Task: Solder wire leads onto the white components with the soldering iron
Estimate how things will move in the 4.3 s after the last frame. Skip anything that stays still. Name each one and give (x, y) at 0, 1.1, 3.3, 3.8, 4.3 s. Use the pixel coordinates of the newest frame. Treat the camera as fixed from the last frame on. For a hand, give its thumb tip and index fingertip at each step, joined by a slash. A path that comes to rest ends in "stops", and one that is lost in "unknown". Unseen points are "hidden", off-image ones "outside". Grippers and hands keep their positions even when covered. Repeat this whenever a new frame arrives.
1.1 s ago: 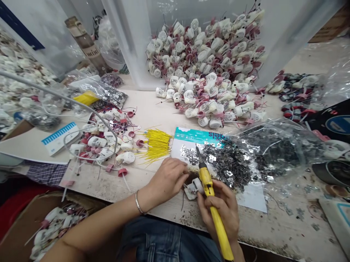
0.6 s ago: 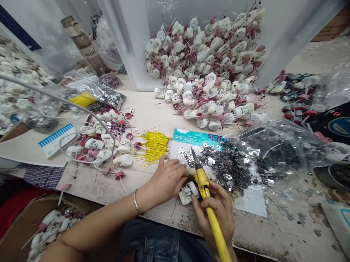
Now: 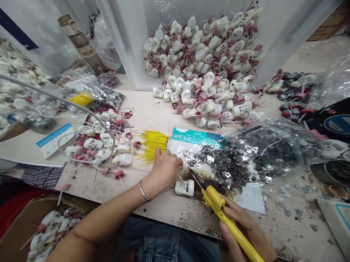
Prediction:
yellow soldering iron: (222, 210) (206, 202) hidden hidden (211, 212)
white plastic component with wire leads: (185, 188) (187, 191) (189, 201) (188, 199) (188, 198)
left hand: (182, 164)/(179, 171) (180, 169)/(177, 176) (194, 178)/(191, 184) (191, 181)/(188, 182) (195, 182)/(199, 182)
right hand: (221, 220)/(221, 205) (196, 197)/(198, 203) unknown

